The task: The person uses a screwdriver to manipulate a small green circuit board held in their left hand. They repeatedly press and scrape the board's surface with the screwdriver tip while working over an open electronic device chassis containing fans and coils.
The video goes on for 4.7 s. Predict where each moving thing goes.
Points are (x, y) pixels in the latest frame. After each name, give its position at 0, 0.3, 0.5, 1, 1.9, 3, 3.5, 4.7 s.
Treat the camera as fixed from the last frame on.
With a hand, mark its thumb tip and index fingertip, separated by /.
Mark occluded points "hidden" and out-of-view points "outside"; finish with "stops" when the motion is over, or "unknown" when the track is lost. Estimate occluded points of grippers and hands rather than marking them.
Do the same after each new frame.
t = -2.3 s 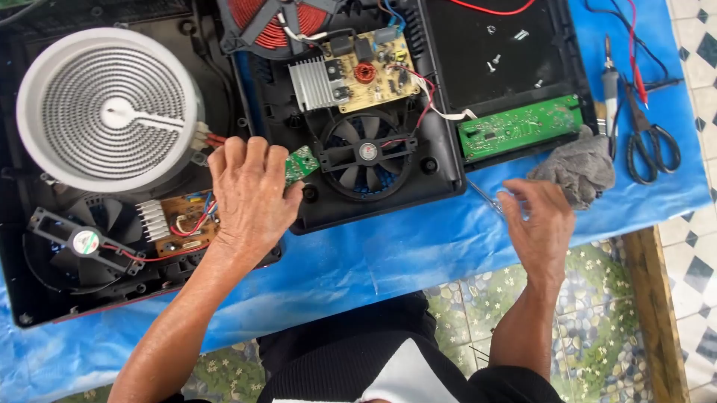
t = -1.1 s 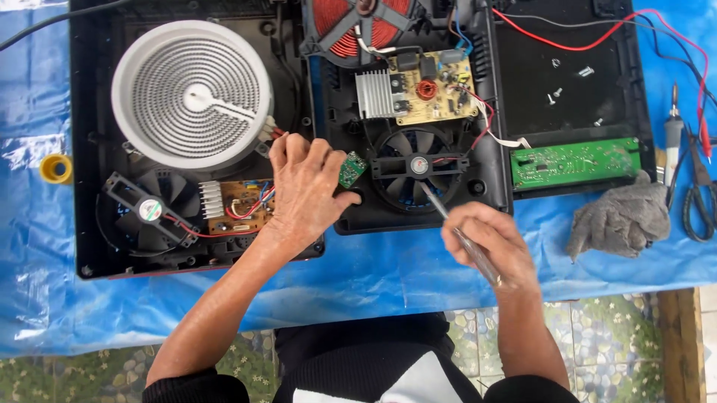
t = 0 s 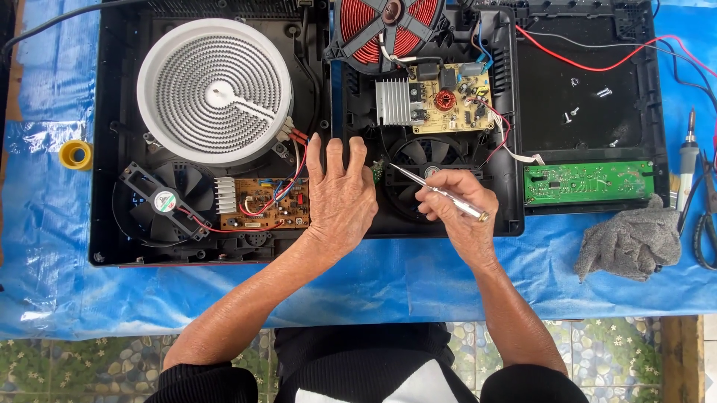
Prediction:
small green and brown circuit board: (374, 171) (372, 172) (373, 173) (374, 184) (376, 203) (376, 206) (378, 207) (385, 194)
clear-handled tester screwdriver: (440, 194) (440, 195) (431, 194) (427, 212) (435, 236) (459, 213) (460, 206) (458, 177)
left hand: (365, 181)/(354, 179) (362, 190)/(352, 177) (361, 179)/(352, 177) (361, 194)/(354, 178) (362, 194)/(387, 191) (360, 193)/(388, 198) (371, 195)/(394, 195) (400, 198)/(386, 173)
right hand: (425, 194)/(428, 183) (424, 193)/(425, 183) (415, 195)/(417, 186) (414, 213)/(406, 201) (409, 244)/(412, 225) (441, 210)/(451, 205) (456, 208)/(452, 200) (485, 164)/(460, 166)

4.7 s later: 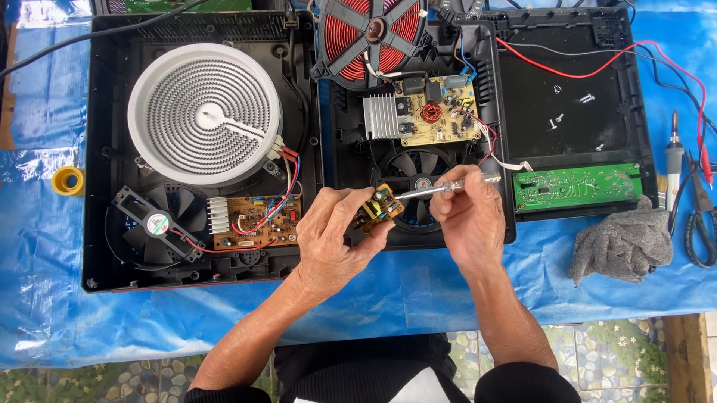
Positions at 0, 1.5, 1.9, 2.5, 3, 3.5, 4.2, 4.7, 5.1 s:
small green and brown circuit board: (375, 209) (365, 206) (364, 206) (365, 207) (363, 205) (360, 201) (359, 204) stops
clear-handled tester screwdriver: (448, 188) (410, 257) (407, 256) (403, 252) (401, 247) (403, 255) (404, 248) (399, 262) (432, 257)
left hand: (391, 212)/(375, 189) (372, 208)/(363, 186) (372, 208)/(361, 186) (376, 209)/(364, 187) (376, 207)/(362, 186) (366, 202)/(354, 181) (369, 205)/(355, 184) (361, 206)/(348, 182) (367, 212)/(354, 184)
right hand: (473, 175)/(450, 177) (398, 270)/(400, 264) (393, 266)/(405, 259) (391, 258)/(403, 255) (388, 249)/(399, 247) (390, 263)/(401, 256) (394, 251)/(402, 249) (391, 269)/(398, 269) (423, 263)/(433, 256)

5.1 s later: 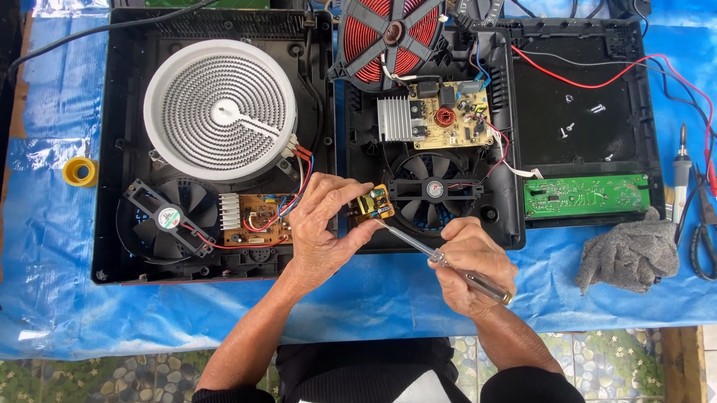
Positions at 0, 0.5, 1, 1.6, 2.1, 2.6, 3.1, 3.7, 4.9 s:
small green and brown circuit board: (370, 205) (377, 212) (380, 215) (385, 213) (378, 210) (371, 210) (370, 208) (376, 213) (376, 208)
clear-handled tester screwdriver: (444, 261) (443, 260) (435, 277) (449, 246) (463, 250) (447, 248) (440, 242) (465, 233) (458, 204)
left hand: (383, 213)/(371, 185) (393, 222)/(381, 193) (388, 218)/(380, 197) (383, 213)/(383, 197) (383, 212)/(378, 192) (380, 214)/(371, 191) (380, 211)/(367, 191) (383, 216)/(379, 195) (376, 210)/(370, 192)
right hand: (435, 267)/(444, 260) (433, 265)/(447, 259) (426, 283)/(436, 279) (441, 247)/(449, 241) (460, 250)/(467, 248) (438, 243)/(446, 244) (432, 234)/(436, 236) (467, 224)/(472, 229) (462, 205)/(461, 198)

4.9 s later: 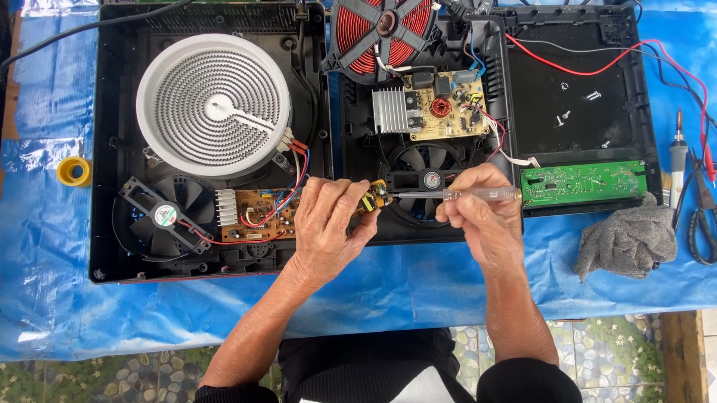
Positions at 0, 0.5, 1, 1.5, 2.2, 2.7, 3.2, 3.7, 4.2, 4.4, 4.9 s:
clear-handled tester screwdriver: (455, 195) (459, 197) (458, 210) (457, 210) (453, 229) (456, 229) (458, 233) (452, 236) (459, 238) (456, 245) (428, 244)
left hand: (372, 202)/(366, 184) (378, 206)/(373, 187) (377, 207)/(372, 189) (377, 205)/(370, 190) (379, 210)/(374, 190) (382, 213)/(381, 192) (379, 210)/(376, 192) (375, 210)/(378, 197) (375, 210)/(373, 192) (375, 209)/(369, 186) (372, 208)/(368, 187)
right hand: (459, 195)/(457, 189) (465, 188)/(456, 190) (456, 202)/(454, 201) (455, 201)/(455, 201) (441, 223)/(447, 220) (447, 227)/(453, 220) (453, 227)/(460, 224) (438, 230)/(449, 227) (451, 234)/(462, 228) (448, 248)/(457, 240) (416, 249)/(421, 243)

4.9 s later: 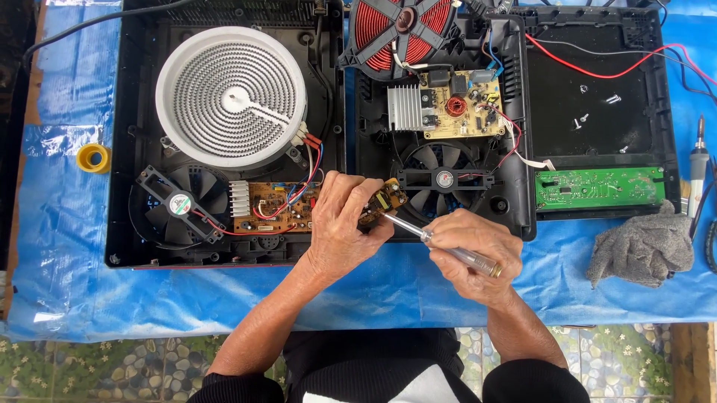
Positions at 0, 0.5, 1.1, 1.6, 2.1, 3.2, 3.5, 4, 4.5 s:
small green and brown circuit board: (381, 200) (385, 201) (383, 203) (395, 203) (396, 198) (391, 192) stops
clear-handled tester screwdriver: (440, 242) (446, 227) (460, 217) (458, 217) (457, 220) (431, 247) (418, 251) (417, 251) (413, 256)
left hand: (384, 204)/(382, 183) (394, 208)/(388, 184) (388, 204)/(385, 177) (393, 211)/(387, 181) (390, 209)/(382, 174) (386, 199)/(375, 168) (388, 201)/(371, 165) (398, 210)/(369, 162) (395, 209)/(374, 172)
right hand: (428, 246)/(433, 241) (434, 226)/(443, 225) (456, 214)/(464, 215) (464, 215)/(466, 215) (455, 220)/(462, 218) (418, 254)/(425, 249) (407, 263)/(403, 260) (407, 266)/(404, 265) (404, 269)/(402, 271)

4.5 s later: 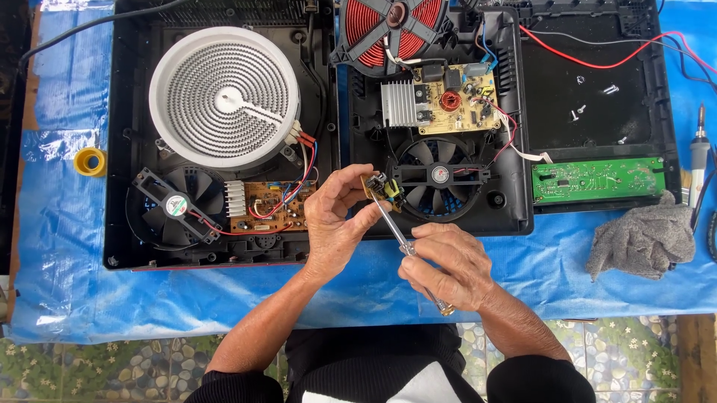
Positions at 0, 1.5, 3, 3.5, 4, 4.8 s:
clear-handled tester screwdriver: (410, 252) (426, 245) (436, 260) stops
left hand: (391, 205)/(369, 168) (400, 210)/(376, 182) (392, 205)/(357, 184) (385, 196)/(361, 184) (375, 194)/(361, 188) (391, 200)/(364, 179)
right hand: (401, 265)/(398, 267) (408, 262)/(412, 242) (419, 275)/(432, 271) (431, 280)/(443, 266) (423, 270)/(434, 262) (430, 271)/(441, 263)

